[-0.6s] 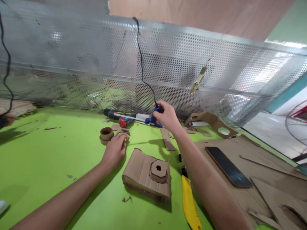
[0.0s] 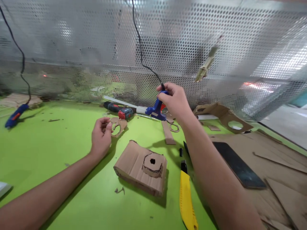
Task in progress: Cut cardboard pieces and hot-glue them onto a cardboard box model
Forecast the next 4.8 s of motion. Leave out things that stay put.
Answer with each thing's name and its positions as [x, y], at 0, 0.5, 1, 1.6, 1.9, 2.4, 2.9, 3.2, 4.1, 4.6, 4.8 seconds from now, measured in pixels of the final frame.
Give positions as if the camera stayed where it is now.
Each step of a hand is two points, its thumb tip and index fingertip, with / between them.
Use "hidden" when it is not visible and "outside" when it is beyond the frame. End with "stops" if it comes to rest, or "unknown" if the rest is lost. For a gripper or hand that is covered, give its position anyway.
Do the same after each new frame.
flat cardboard ring with tab: [117, 127] [99, 122] [107, 121] [105, 120] [106, 122] [108, 123] [112, 123] [111, 125] [119, 122] stops
left hand: [112, 123]/[111, 120] [90, 118]/[88, 116] [111, 122]/[108, 118] [108, 119]/[104, 115] [110, 121]/[107, 118] [109, 123]/[107, 118] [104, 125]/[106, 114] [103, 127]/[107, 121] [114, 128]/[118, 127] [117, 128]/[119, 124] [116, 129]/[120, 124]
right hand: [160, 95]/[158, 93] [157, 96]/[155, 93] [156, 97]/[155, 94] [154, 96]/[152, 94] [157, 94]/[156, 92] [157, 96]/[156, 93] [161, 95]/[160, 92] [161, 96]/[159, 93] [162, 93]/[161, 91] stops

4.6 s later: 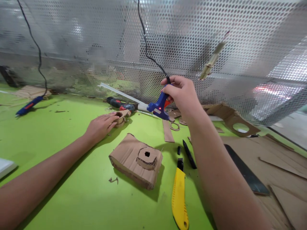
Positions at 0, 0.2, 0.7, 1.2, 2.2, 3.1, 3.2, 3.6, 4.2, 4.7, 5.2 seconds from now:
blue hot glue gun: [160, 107] [160, 107] [160, 107] [161, 107] [159, 108] [159, 109] [158, 109] [159, 109] [159, 108] [156, 113] [155, 113]
flat cardboard ring with tab: [119, 116] [119, 115] [118, 115] [118, 116] [115, 116] [112, 124] [112, 124] [119, 123] [120, 122] [120, 122] [122, 124]
short cardboard cylinder: [118, 120] [118, 120] [118, 120] [118, 120] [112, 119] [109, 125] [109, 125] [113, 125] [115, 124] [115, 123] [117, 124]
left hand: [117, 122]/[120, 119] [117, 123]/[121, 119] [116, 122]/[120, 121] [115, 120]/[116, 119] [110, 115]/[113, 113] [110, 117]/[111, 117] [110, 118]/[112, 118] [116, 119]/[119, 119] [122, 123]/[124, 119] [122, 124]/[125, 118] [122, 124]/[126, 119]
right hand: [163, 90]/[162, 86] [162, 90]/[162, 87] [163, 89]/[163, 86] [163, 89]/[163, 86] [161, 91]/[160, 88] [159, 91]/[159, 89] [158, 91]/[159, 90] [159, 91]/[160, 89] [162, 91]/[160, 87] [157, 98]/[156, 96] [156, 98]/[154, 96]

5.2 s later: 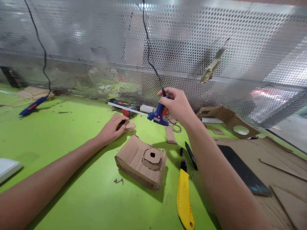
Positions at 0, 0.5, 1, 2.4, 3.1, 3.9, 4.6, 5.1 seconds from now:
flat cardboard ring with tab: [125, 125] [124, 126] [123, 126] [127, 127] [122, 123] [122, 123] [118, 121] [112, 118]
short cardboard cylinder: [121, 125] [121, 124] [121, 124] [124, 126] [119, 122] [119, 122] [116, 120] [110, 118]
left hand: [125, 125]/[129, 120] [125, 127]/[122, 114] [126, 126]/[125, 120] [128, 132]/[130, 119] [122, 124]/[120, 111] [123, 125]/[118, 114] [124, 126]/[113, 111] [116, 120]/[105, 110]
right hand: [160, 100]/[158, 98] [159, 102]/[157, 100] [158, 104]/[156, 101] [163, 93]/[163, 92] [159, 95]/[161, 95] stops

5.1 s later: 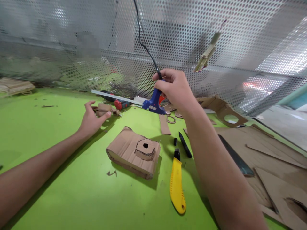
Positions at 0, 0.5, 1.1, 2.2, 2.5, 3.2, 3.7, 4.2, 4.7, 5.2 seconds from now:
blue hot glue gun: [154, 102] [158, 100] [165, 95] [146, 90] [142, 92] [151, 91] [184, 78] [182, 82] [169, 91] [167, 105]
cardboard box model: [134, 153] [134, 153] [134, 153] [134, 153] [134, 153] [134, 153] [137, 155] [136, 135] [134, 132] [134, 133]
flat cardboard ring with tab: [105, 111] [99, 112] [105, 111] [97, 112] stops
left hand: [109, 113]/[95, 102] [102, 115]/[91, 102] [110, 115]/[110, 108] [148, 84]/[144, 86] [148, 87]/[143, 87] [161, 82]/[149, 80] [136, 163]/[143, 137] [141, 143]/[145, 120] [146, 132]/[151, 121] [144, 140]/[150, 122]
right hand: [153, 84]/[154, 83] [157, 78]/[159, 78] [169, 71]/[169, 70] [162, 66]/[162, 69] [151, 69]/[152, 86] [158, 67]/[159, 86] [194, 51]/[181, 73] [186, 54]/[181, 76] [173, 60]/[172, 80] [168, 79]/[165, 93]

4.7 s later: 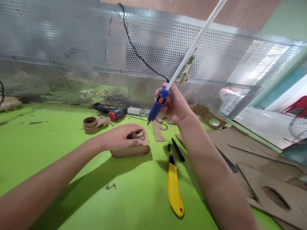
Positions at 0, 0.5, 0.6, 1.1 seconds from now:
blue hot glue gun: [159, 104] [159, 116] [157, 115] [159, 110]
left hand: [142, 141]/[145, 130] [140, 150]/[145, 131] stops
right hand: [159, 80]/[160, 96] [157, 95]/[156, 105] [155, 94]/[154, 105] [158, 88]/[155, 99]

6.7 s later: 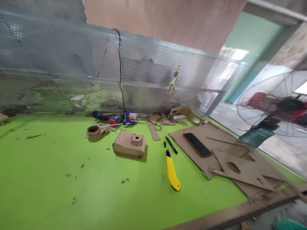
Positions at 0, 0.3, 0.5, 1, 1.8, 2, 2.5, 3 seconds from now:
blue hot glue gun: [129, 119] [129, 119] [129, 119] [127, 120] [147, 112] [148, 114] [136, 119] [132, 120]
cardboard box model: [130, 144] [130, 144] [130, 144] [133, 147] [124, 136] [124, 136] [124, 137] [123, 134]

